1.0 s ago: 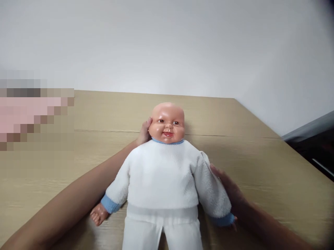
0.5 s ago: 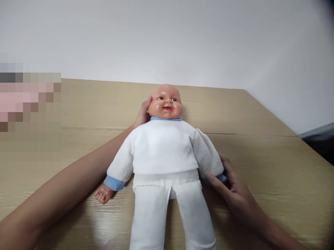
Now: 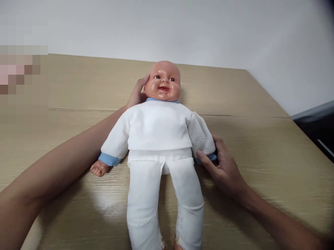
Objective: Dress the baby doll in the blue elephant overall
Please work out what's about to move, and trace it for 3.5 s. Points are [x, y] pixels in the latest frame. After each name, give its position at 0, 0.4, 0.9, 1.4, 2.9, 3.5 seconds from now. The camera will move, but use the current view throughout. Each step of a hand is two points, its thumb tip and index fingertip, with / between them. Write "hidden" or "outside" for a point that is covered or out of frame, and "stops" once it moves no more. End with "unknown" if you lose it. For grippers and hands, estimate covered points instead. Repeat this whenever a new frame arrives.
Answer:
left hand: [148, 74]/[166, 83] [150, 79]/[167, 84] [155, 79]/[165, 83] [156, 80]/[166, 85] stops

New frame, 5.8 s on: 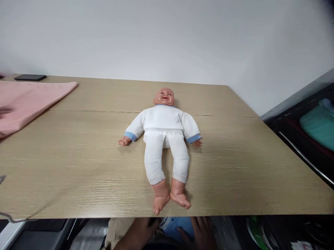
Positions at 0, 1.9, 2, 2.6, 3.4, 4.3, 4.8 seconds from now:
blue elephant overall: [176, 228] [215, 237] [211, 235] [183, 191] [159, 176] [142, 175] [168, 171]
left hand: [164, 219]/[163, 202] outside/[193, 218] outside/[196, 213] [180, 205]/[189, 201] [114, 143]/[135, 147] [128, 219]/[158, 189] [169, 177]/[180, 158]

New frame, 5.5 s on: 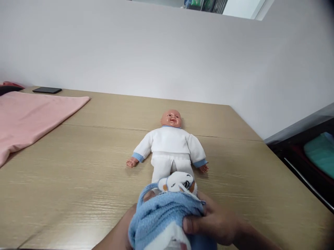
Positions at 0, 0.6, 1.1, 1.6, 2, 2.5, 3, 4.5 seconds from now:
blue elephant overall: [170, 217] [169, 215] [165, 236] [162, 249] outside outside [170, 248] [170, 224]
left hand: [174, 238]/[173, 175] [158, 230]/[167, 190] [151, 239]/[158, 206] outside/[160, 205] outside/[168, 249] [157, 241]/[160, 228] [152, 228]/[156, 211] [156, 223]/[157, 195]
right hand: [185, 242]/[161, 212] outside/[161, 227] [177, 232]/[166, 223] outside/[152, 229] outside/[162, 213] [175, 243]/[159, 219] [177, 235]/[159, 199] [170, 223]/[164, 174]

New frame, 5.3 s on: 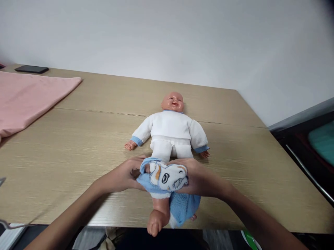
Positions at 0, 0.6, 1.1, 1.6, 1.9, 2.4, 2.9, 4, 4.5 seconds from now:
blue elephant overall: [170, 186] [169, 187] [179, 189] [184, 186] [187, 189] [188, 186] [191, 177] [190, 191] [191, 194]
left hand: [154, 189]/[152, 184] [142, 171]/[148, 161] [162, 194]/[170, 151] [186, 188]/[187, 177] [186, 194]/[187, 181] [185, 192]/[185, 190] [197, 194]/[192, 189] [179, 193]/[178, 186] [185, 196]/[186, 173]
right hand: [169, 189]/[161, 177] [184, 193]/[183, 176] [189, 204]/[179, 184] [195, 194]/[186, 180] [193, 176]/[183, 170] [200, 179]/[188, 181] [195, 183]/[186, 167] [195, 196]/[192, 187] [197, 210]/[194, 176]

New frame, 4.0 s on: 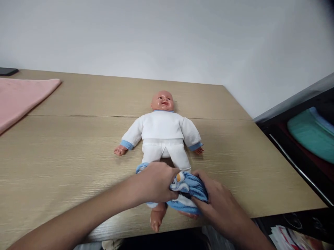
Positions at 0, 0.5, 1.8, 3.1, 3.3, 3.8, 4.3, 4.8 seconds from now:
blue elephant overall: [185, 190] [186, 193] [182, 181] [184, 175] [184, 175] [175, 173] [173, 170] [174, 165]
left hand: [174, 194]/[173, 186] [180, 196]/[180, 172] [175, 194]/[185, 161] [185, 181]/[179, 179] [186, 190]/[178, 176] [159, 177]/[155, 161] [147, 166]/[148, 167] [151, 160]/[150, 161]
right hand: [190, 195]/[187, 186] [193, 208]/[188, 175] [190, 186]/[197, 167] [196, 193]/[191, 166] [201, 184]/[197, 174] [196, 150]/[193, 155] [193, 159]/[190, 156] [187, 141]/[186, 142]

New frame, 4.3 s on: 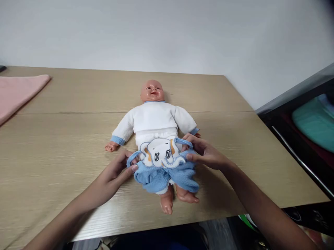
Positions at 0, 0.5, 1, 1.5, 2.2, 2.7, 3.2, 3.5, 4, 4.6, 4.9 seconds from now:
blue elephant overall: [164, 167] [166, 161] [165, 157] [160, 149] [161, 148] [161, 147] [163, 151] [162, 149] [158, 148] [160, 147] [161, 147]
left hand: [137, 164]/[138, 164] [141, 156]/[141, 158] [141, 150]/[143, 148] [144, 131]/[141, 132] [135, 150]/[137, 141] [137, 140]/[138, 136] [137, 139]/[136, 138] [135, 134]/[132, 137] [130, 133]/[124, 138] [132, 123]/[139, 132] [125, 124]/[136, 125]
right hand: [185, 154]/[183, 152] [180, 135]/[180, 136] [176, 135]/[176, 134] [173, 125]/[175, 127] [186, 145]/[180, 138] [181, 133]/[173, 133] [186, 128]/[179, 130] [184, 124]/[176, 126] [180, 128]/[174, 135] [185, 128]/[180, 131] [187, 126]/[177, 120]

